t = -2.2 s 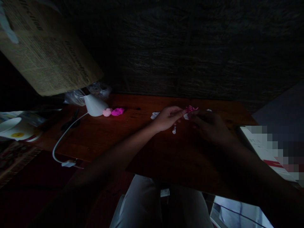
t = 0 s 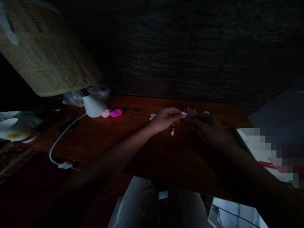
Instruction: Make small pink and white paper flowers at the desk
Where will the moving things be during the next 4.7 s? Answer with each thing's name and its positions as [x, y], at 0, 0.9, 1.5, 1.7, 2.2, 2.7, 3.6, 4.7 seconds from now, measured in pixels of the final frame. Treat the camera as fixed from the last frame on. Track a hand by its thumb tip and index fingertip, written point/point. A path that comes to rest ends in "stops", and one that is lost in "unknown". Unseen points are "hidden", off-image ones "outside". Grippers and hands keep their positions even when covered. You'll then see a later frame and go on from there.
small white paper petal: [172, 132] [172, 132] [172, 133] [174, 133] [181, 115] [182, 114] hidden hidden
left hand: [183, 116]/[183, 116] [186, 116]/[184, 119] [168, 133]/[177, 135] [172, 135]/[175, 135] [183, 122]/[182, 115] [186, 122]/[182, 112] [187, 122]/[183, 113] [187, 117]/[185, 113]
right hand: [186, 116]/[183, 118] [184, 116]/[183, 119] [187, 114]/[186, 118] [187, 114]/[186, 114] [191, 113]/[189, 110] [188, 114]/[187, 112] [184, 117]/[185, 114] [184, 118]/[184, 112]

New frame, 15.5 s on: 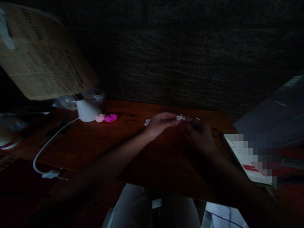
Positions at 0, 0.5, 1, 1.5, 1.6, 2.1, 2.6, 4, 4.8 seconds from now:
left hand: [180, 123]/[178, 117] [180, 123]/[178, 117] [180, 122]/[178, 117] [180, 121]/[179, 115] [180, 121]/[179, 116] [179, 120]/[178, 117] [178, 120]/[177, 117] [178, 116]/[178, 117] [177, 121]/[177, 121]

